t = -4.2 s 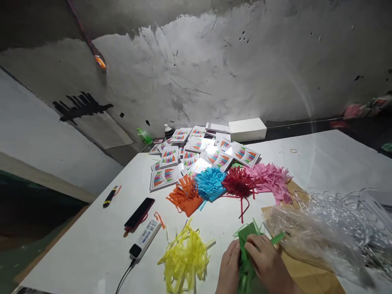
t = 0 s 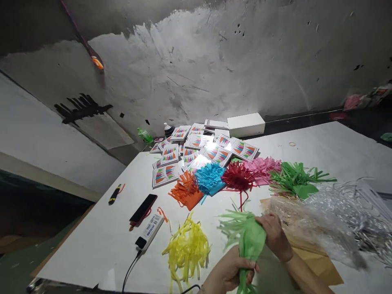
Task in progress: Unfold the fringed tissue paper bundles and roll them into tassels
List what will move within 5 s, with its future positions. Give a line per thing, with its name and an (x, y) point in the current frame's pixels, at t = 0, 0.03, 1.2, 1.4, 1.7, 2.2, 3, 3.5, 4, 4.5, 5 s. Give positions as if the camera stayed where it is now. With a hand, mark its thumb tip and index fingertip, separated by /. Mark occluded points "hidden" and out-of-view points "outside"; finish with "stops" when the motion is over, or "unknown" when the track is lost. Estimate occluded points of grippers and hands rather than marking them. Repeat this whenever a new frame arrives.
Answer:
single green fringed tissue sheet: (250, 241) (252, 239) (245, 242) (242, 241) (244, 243) (248, 240) (243, 239) stops
right hand: (266, 224)/(256, 218) (272, 222)/(260, 216) (251, 255)/(251, 252) (247, 253)/(247, 250) (253, 245)/(256, 244) (283, 243)/(276, 236) (247, 235)/(248, 232) (244, 242)/(245, 241) (247, 237)/(250, 235) (251, 229)/(253, 228) (242, 237)/(244, 235)

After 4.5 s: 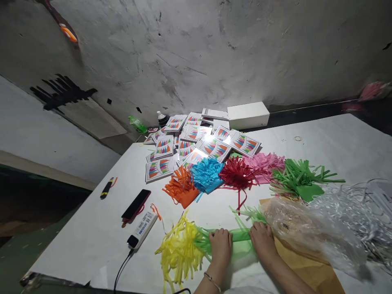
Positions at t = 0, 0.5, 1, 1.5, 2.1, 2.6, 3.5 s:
single green fringed tissue sheet: (240, 238) (239, 239) (237, 240) (238, 239) (235, 239) (239, 240) (251, 229)
left hand: (230, 234)/(229, 237) (234, 240)/(234, 235) (231, 241)/(231, 242) (229, 237)/(229, 237) (234, 241)/(233, 241) (229, 235)/(231, 236) (235, 252)/(239, 243)
right hand: (248, 231)/(251, 230) (239, 239)/(241, 236) (242, 241)/(244, 240) (245, 233)/(248, 231) (235, 240)/(237, 238) (243, 232)/(246, 229) (283, 209)/(283, 209)

